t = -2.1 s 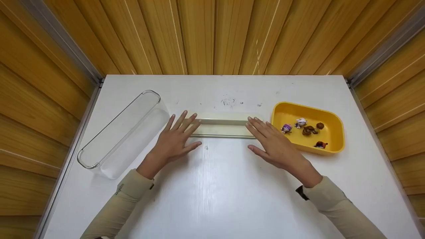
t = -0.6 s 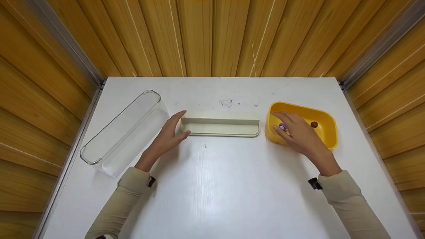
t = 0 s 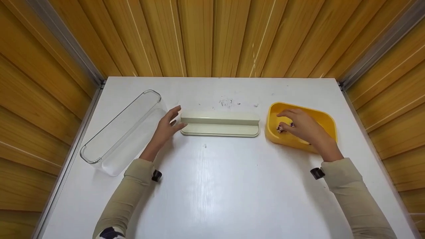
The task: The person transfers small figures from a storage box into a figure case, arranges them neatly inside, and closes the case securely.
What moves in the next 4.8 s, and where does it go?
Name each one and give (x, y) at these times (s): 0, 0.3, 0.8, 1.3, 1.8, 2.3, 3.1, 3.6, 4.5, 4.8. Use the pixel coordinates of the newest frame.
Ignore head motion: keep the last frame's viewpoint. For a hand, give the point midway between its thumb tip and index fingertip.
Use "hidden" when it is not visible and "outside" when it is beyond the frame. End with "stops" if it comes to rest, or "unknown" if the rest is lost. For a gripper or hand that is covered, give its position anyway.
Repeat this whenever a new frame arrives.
purple figure: (280, 129) (280, 129) (280, 129) (280, 129) (280, 129) (281, 127) (281, 128) (281, 125) (283, 117) (282, 114)

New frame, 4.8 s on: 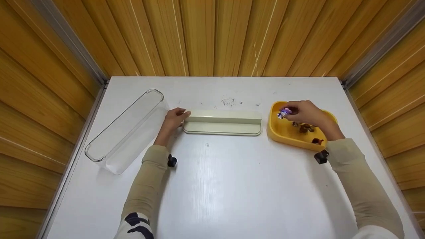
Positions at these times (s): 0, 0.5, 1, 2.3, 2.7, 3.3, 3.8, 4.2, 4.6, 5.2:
purple figure: (284, 113) (281, 112) (270, 113) (250, 127) stops
right hand: (286, 116) (282, 113) (272, 116) (251, 129) stops

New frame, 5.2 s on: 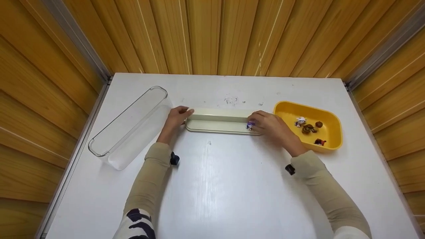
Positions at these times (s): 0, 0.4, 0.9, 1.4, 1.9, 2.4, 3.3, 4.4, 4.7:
white figure: (300, 121) (300, 121) (300, 121) (300, 121) (299, 122) (297, 122) (288, 117) stops
right hand: (254, 125) (287, 109) (318, 108) (305, 118) (300, 123) (300, 123) (291, 118) stops

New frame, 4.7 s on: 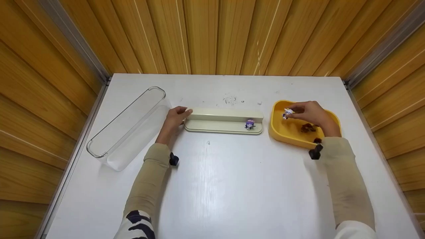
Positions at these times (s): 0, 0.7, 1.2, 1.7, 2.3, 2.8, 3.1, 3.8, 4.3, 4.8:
white figure: (288, 114) (279, 115) (270, 117) (262, 120) (252, 121) (242, 121) (238, 121) stops
right hand: (291, 115) (282, 116) (274, 119) (265, 121) (255, 123) (246, 123) (242, 123) stops

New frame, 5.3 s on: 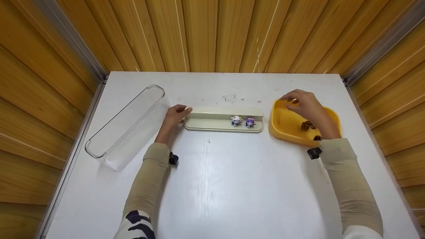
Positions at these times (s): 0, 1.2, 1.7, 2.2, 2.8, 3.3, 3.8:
small figure with round brown head: (313, 126) (313, 126) (317, 124) (317, 124) (317, 120) (314, 115) (313, 115)
right hand: (287, 105) (320, 124) (318, 122) (317, 122) (319, 118) (317, 115) (315, 115)

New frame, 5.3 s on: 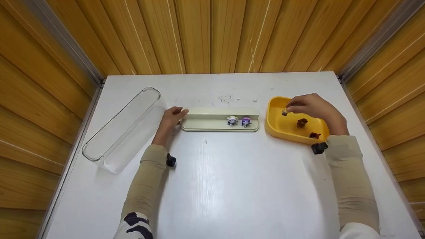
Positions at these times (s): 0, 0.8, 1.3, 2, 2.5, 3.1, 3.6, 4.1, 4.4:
small figure with round brown head: (286, 110) (274, 112) (265, 115) (247, 120) (237, 119) (225, 119) (219, 119) stops
right hand: (291, 111) (279, 113) (268, 115) (250, 123) (240, 122) (226, 117) (220, 118) (217, 121) (217, 121)

